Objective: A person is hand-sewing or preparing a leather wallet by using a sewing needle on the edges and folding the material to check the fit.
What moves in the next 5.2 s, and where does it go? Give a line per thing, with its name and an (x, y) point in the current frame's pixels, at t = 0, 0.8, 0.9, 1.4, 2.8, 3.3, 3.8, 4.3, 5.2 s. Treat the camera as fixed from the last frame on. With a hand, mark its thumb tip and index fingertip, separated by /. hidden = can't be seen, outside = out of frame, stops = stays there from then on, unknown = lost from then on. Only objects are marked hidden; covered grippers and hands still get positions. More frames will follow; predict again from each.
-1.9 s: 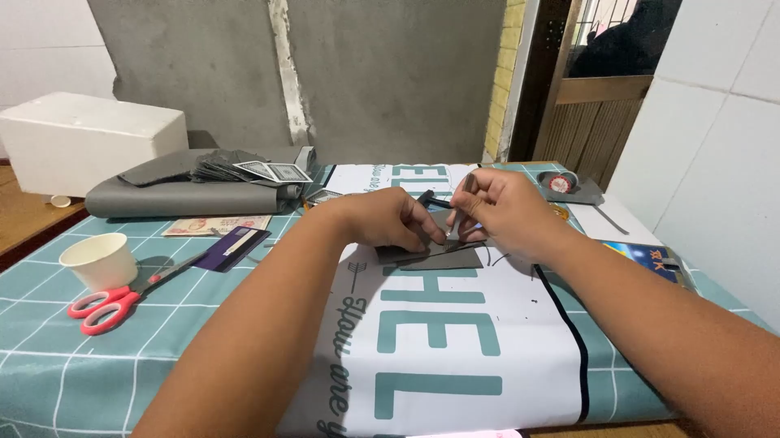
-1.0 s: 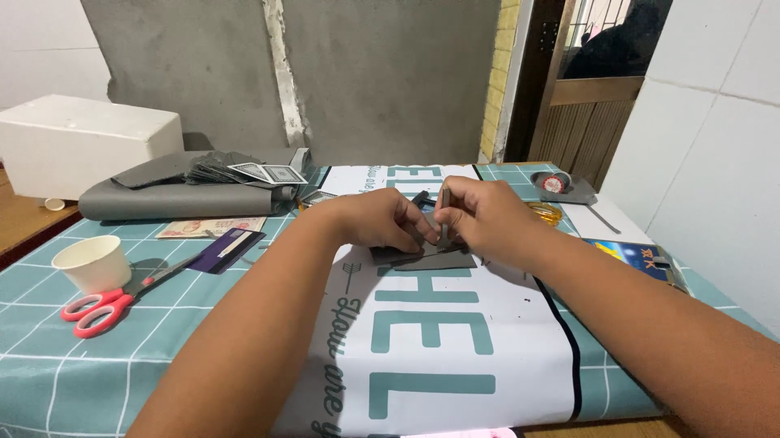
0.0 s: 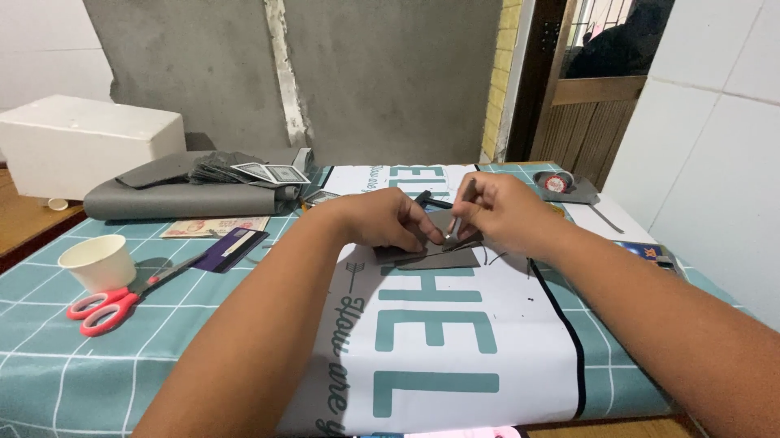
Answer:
metal pronged stitching chisel: (461, 213) (455, 215) (461, 212) (477, 191) (449, 214) (446, 220) (445, 221) (448, 219) (422, 228)
left hand: (417, 254)/(437, 243) (416, 252)/(436, 242) (416, 253)/(437, 243) (421, 251)/(437, 241) (414, 247)/(431, 240) (421, 248)/(434, 240) (421, 246)/(433, 239) (419, 249)/(430, 241) (403, 248)/(413, 238)
right hand: (449, 208)/(454, 216) (444, 212)/(449, 218) (452, 210)/(455, 216) (481, 171)/(476, 180) (414, 177)/(450, 212) (410, 192)/(442, 223) (418, 191)/(444, 221) (422, 171)/(441, 217) (379, 210)/(411, 238)

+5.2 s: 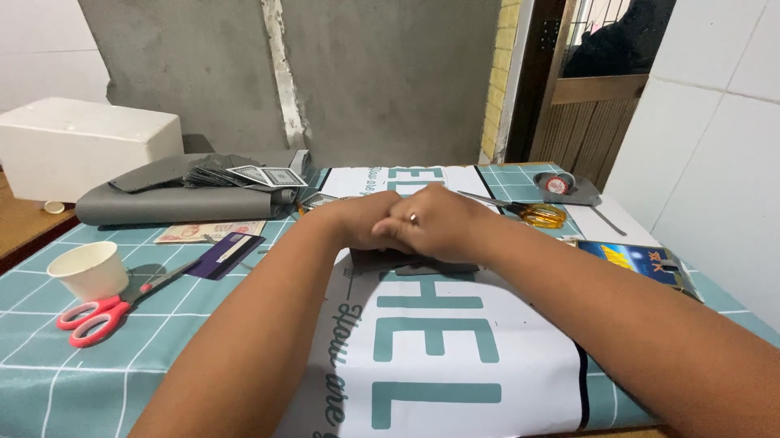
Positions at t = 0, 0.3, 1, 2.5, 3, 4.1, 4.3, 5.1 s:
metal pronged stitching chisel: (420, 231) (452, 221) (443, 225) (446, 224) (447, 222) (466, 211) stops
left hand: (402, 251)/(411, 240) (417, 254)/(429, 245) (422, 251)/(430, 243) (418, 254)/(431, 245) (418, 254)/(428, 247) (418, 253)/(434, 246) (427, 251)/(441, 247) (425, 251)/(448, 248)
right hand: (377, 213)/(410, 241) (418, 178)/(441, 223) (409, 189)/(420, 229) (413, 181)/(436, 227) (414, 179)/(429, 226) (468, 146)/(467, 189) (468, 148)/(479, 186) (468, 141)/(481, 188)

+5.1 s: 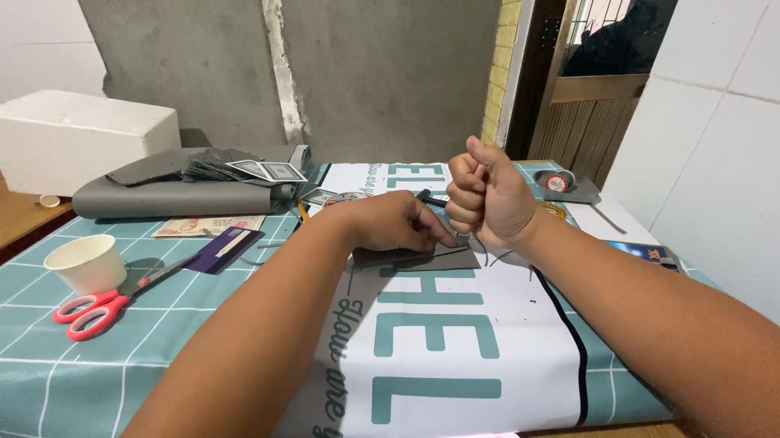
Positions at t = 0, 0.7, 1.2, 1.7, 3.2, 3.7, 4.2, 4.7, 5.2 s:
right hand: (470, 137)/(482, 184) (452, 146)/(472, 197) (461, 139)/(481, 190) (458, 142)/(484, 190) (485, 131)/(487, 189) (488, 127)/(492, 186) (461, 148)/(475, 201) (452, 145)/(466, 200) (494, 121)/(493, 182)

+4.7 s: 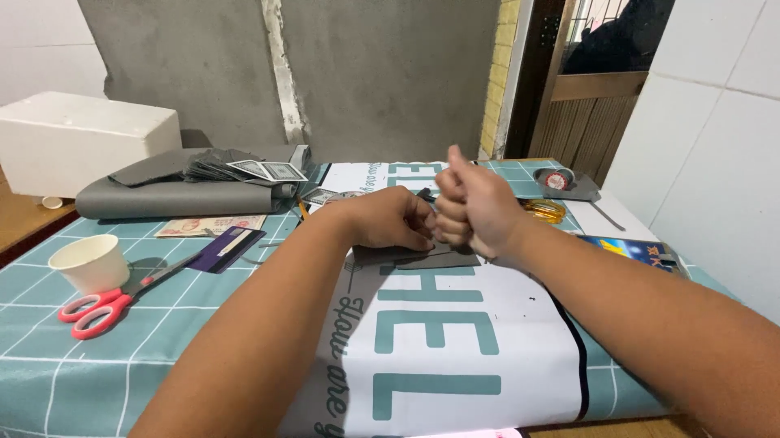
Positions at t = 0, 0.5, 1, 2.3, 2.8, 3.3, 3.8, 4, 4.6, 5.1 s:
metal pronged stitching chisel: (458, 215) (473, 203) (455, 215) (473, 206) (473, 207) (463, 213) stops
right hand: (452, 144)/(466, 199) (493, 119)/(493, 180) (457, 141)/(468, 198) (484, 127)/(488, 181) (477, 131)/(485, 189) (465, 139)/(476, 197) (456, 143)/(473, 198) (463, 137)/(478, 195) (444, 147)/(466, 203) (451, 144)/(470, 199)

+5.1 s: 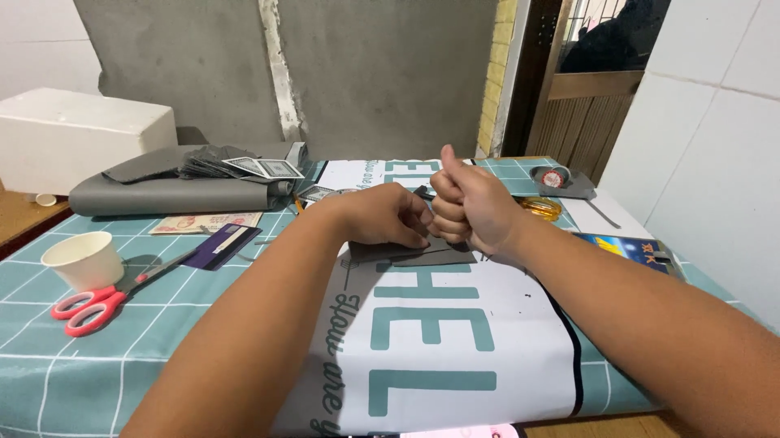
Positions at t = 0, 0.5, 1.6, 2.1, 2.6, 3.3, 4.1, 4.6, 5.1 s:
metal pronged stitching chisel: (453, 213) (477, 188) (429, 207) (416, 214) (401, 215) (405, 215) (403, 217) (397, 223) (403, 219)
grey leather wallet piece: (405, 245) (405, 237) (427, 237) (435, 233) (436, 232) (434, 233) (434, 233) (444, 228) (435, 234)
left hand: (420, 244)/(428, 235) (374, 249)/(375, 235) (419, 234)/(416, 223) (390, 250)/(398, 233) (390, 252)/(401, 230) (387, 255)/(395, 236) (389, 256)/(400, 235) stops
right hand: (447, 141)/(465, 197) (481, 109)/(484, 171) (420, 171)/(404, 163) (406, 145)/(411, 181) (381, 147)/(399, 191) (391, 140)/(405, 188) (388, 143)/(400, 193) (367, 156)/(386, 214) (398, 143)/(404, 197)

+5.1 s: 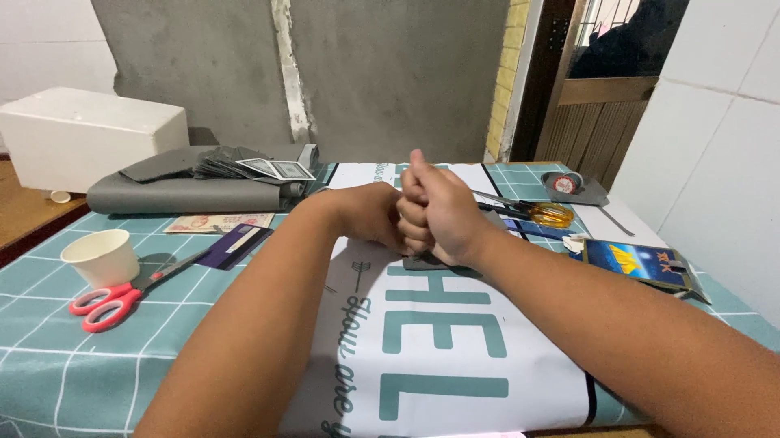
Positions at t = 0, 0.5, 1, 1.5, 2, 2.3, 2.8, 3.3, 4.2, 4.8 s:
metal pronged stitching chisel: (419, 221) (443, 209) (432, 219) (419, 227) (433, 221) (447, 215) (424, 229) (426, 229) (441, 220) (467, 195)
right hand: (416, 146)/(421, 200) (452, 139)/(454, 182) (423, 156)/(441, 195) (380, 189)/(402, 221) (423, 161)/(441, 194) (438, 160)/(457, 187) (395, 200)/(414, 232) (391, 206)/(419, 236) (412, 185)/(444, 209) (469, 115)/(472, 169)

